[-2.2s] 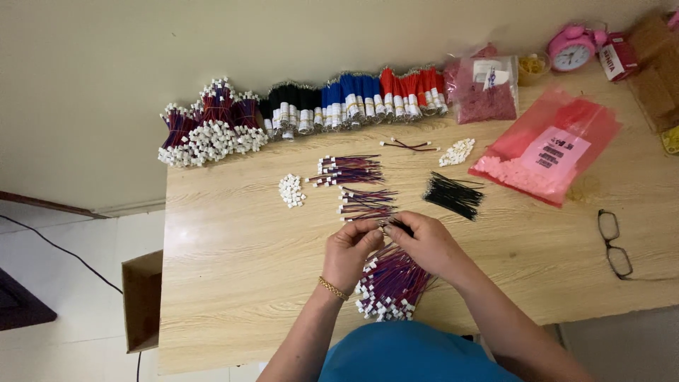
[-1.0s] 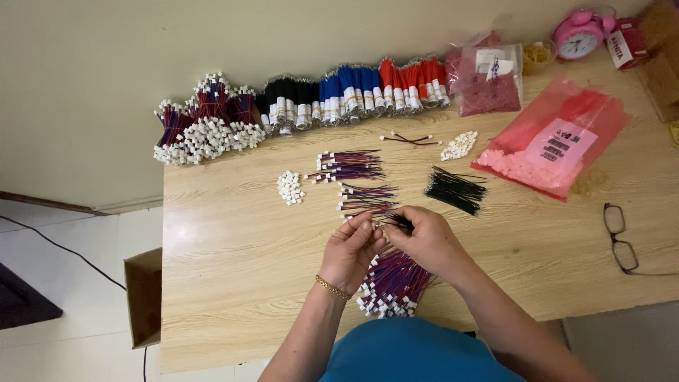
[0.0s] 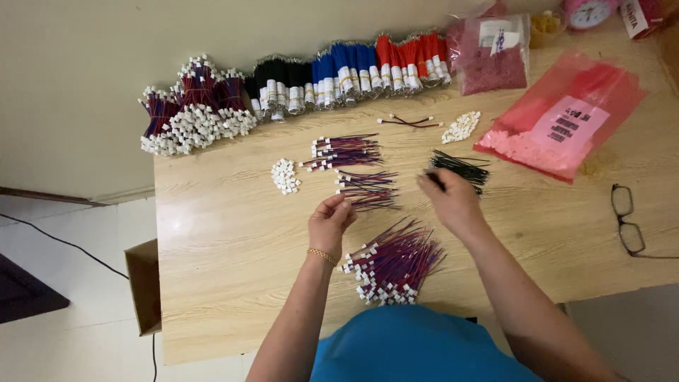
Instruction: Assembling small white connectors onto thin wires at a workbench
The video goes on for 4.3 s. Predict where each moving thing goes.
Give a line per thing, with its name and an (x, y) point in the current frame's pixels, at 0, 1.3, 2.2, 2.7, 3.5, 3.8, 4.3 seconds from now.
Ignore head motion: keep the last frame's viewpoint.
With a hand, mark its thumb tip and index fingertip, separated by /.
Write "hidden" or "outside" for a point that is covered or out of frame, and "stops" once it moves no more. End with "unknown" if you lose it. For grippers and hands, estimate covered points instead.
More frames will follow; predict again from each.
bunch of black wires: (435, 179) (408, 210) (397, 217) (392, 216) (387, 209) (431, 174) (407, 211)
red-blue wire with white connector: hidden (372, 233) (380, 220) (380, 217) (378, 209) (370, 204) hidden
left hand: (348, 204)/(343, 197) (353, 253)/(352, 249) (365, 222)/(366, 209) (368, 221)/(367, 209) (368, 217)/(366, 209) (352, 209)/(350, 201) (367, 247)/(362, 240)
right hand: (418, 179)/(421, 179) (397, 220)/(397, 215) (382, 222)/(386, 213) (380, 219)/(386, 211) (377, 219)/(382, 214) (420, 183)/(426, 182) (398, 215)/(397, 214)

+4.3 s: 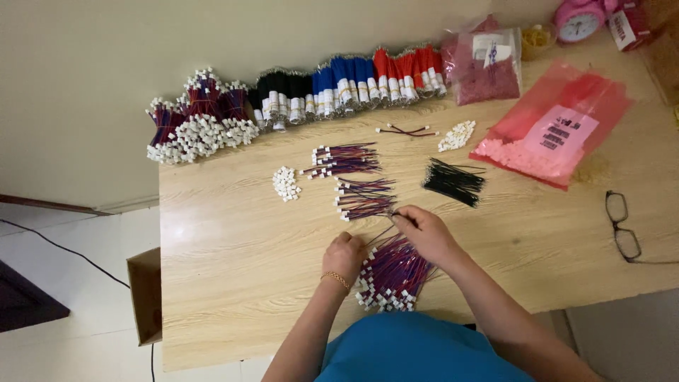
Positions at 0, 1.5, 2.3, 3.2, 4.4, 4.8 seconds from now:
bunch of black wires: (404, 218) (398, 219) (398, 212) (395, 221) (391, 220) (404, 196)
red-blue wire with white connector: (379, 236) (378, 232) (381, 231) (378, 227) (383, 220) (380, 216)
left hand: (366, 255)/(361, 248) (371, 227)/(372, 223) (373, 227)/(372, 222) (366, 225)/(369, 218) (373, 227)/(374, 221) (362, 218)/(363, 213)
right hand: (395, 222)/(394, 221) (381, 220)/(378, 215) (383, 220)/(384, 221) (377, 227)/(384, 222) (381, 227)/(386, 223) (397, 211)/(399, 207)

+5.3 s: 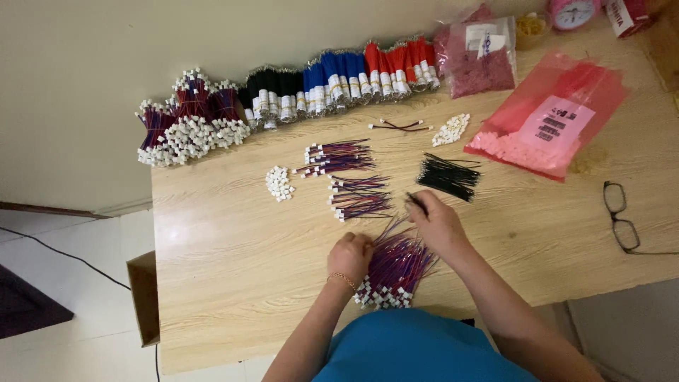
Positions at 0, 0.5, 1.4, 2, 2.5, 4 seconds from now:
bunch of black wires: (417, 203) (402, 215) (391, 222) (389, 222) (383, 208) (425, 195)
red-blue wire with white connector: (387, 231) (384, 237) (377, 224) (378, 221) (376, 209) hidden
left hand: (372, 249)/(368, 246) (374, 251)/(376, 246) (361, 223)/(358, 212) (365, 222)/(361, 214) (369, 215)/(364, 208) (396, 262)/(393, 256)
right hand: (409, 207)/(408, 201) (389, 220)/(390, 215) (376, 225)/(381, 220) (378, 223)/(384, 223) (380, 215)/(379, 216) (424, 200)/(422, 206)

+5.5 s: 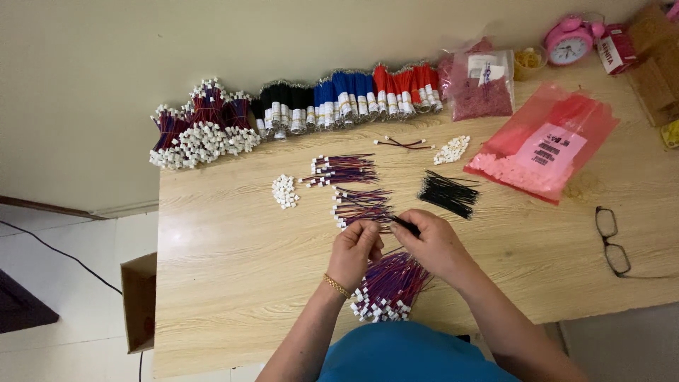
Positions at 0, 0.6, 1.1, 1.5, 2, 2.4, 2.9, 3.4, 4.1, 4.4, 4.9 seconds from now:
bunch of black wires: (406, 225) (402, 227) (398, 229) (395, 230) (387, 227) (429, 193) (404, 225) (400, 230) stops
red-blue wire with white connector: (385, 233) (382, 230) (384, 229) (382, 229) (379, 224) (365, 222) hidden hidden hidden hidden hidden
red-blue wire with white connector: hidden hidden hidden hidden hidden hidden (379, 259) (378, 245) (381, 237) (381, 235) (380, 232)
left hand: (374, 225)/(382, 232) (372, 226)/(377, 226) (369, 227)/(371, 228) (372, 226)/(373, 228) (369, 225)/(370, 227) (358, 227)/(350, 215) (364, 266)/(359, 264) (365, 254)/(371, 250) (377, 238)/(377, 233) (374, 235)/(373, 224) (367, 230)/(368, 221)
right hand: (393, 230)/(395, 227) (391, 228)/(391, 225) (388, 233)/(390, 230) (386, 234)/(391, 233) (381, 231)/(383, 228) (423, 197)/(426, 206) (395, 227)/(393, 223) (390, 234)/(388, 233) (386, 235)/(387, 234) (383, 233)/(390, 229) (382, 229)/(390, 226)

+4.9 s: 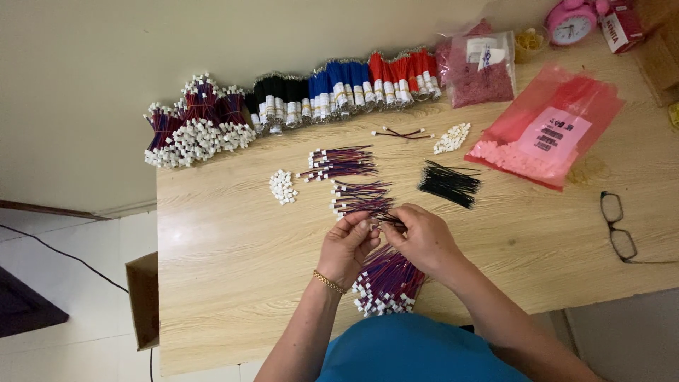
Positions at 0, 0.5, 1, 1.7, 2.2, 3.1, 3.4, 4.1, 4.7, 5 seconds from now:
bunch of black wires: (394, 222) (389, 225) (389, 223) (392, 223) (387, 222) (425, 188) (402, 219) (394, 223) stops
red-blue wire with white connector: (380, 225) (379, 226) (379, 225) (380, 225) (380, 221) (367, 219) hidden hidden hidden hidden
red-blue wire with white connector: hidden hidden hidden hidden hidden hidden (375, 252) (377, 241) (379, 234) (379, 233)
left hand: (366, 224)/(366, 215) (364, 223)/(365, 215) (366, 224)/(367, 217) (369, 225)/(368, 219) (371, 225)/(370, 220) (355, 243)/(353, 230) (354, 268)/(355, 263) (367, 238)/(371, 230) (373, 229)/(372, 226) (369, 224)/(371, 224)
right hand: (381, 223)/(388, 219) (377, 229)/(386, 220) (380, 226)/(387, 219) (382, 228)/(390, 223) (378, 229)/(386, 223) (421, 197)/(422, 194) (396, 223)/(396, 218) (385, 226)/(384, 223) stops

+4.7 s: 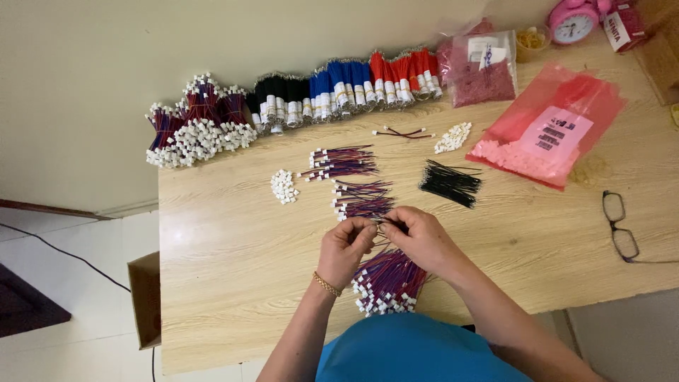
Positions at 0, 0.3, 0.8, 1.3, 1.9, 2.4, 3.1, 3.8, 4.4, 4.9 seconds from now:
bunch of black wires: (396, 224) (397, 221) (395, 221) (394, 221) (393, 221) (392, 197) (404, 216) (398, 223) (397, 219) (391, 220)
red-blue wire with white connector: (380, 235) (380, 233) (380, 229) (379, 224) (381, 224) (377, 218) hidden hidden hidden hidden
red-blue wire with white connector: hidden hidden hidden hidden hidden hidden (375, 246) (382, 232) (379, 224) (380, 222)
left hand: (373, 229)/(373, 226) (369, 224)/(372, 224) (364, 221)/(369, 217) (364, 223)/(370, 218) (367, 225)/(371, 219) (363, 213)/(366, 209) (358, 250)/(357, 246) (375, 226)/(376, 224) (365, 219)/(370, 219) (365, 218)/(371, 220)
right hand: (383, 229)/(386, 228) (383, 227)/(385, 224) (382, 227)/(387, 220) (381, 226)/(387, 218) (380, 227)/(387, 221) (388, 207)/(388, 205) (397, 216)/(394, 218) (388, 227)/(387, 223) stops

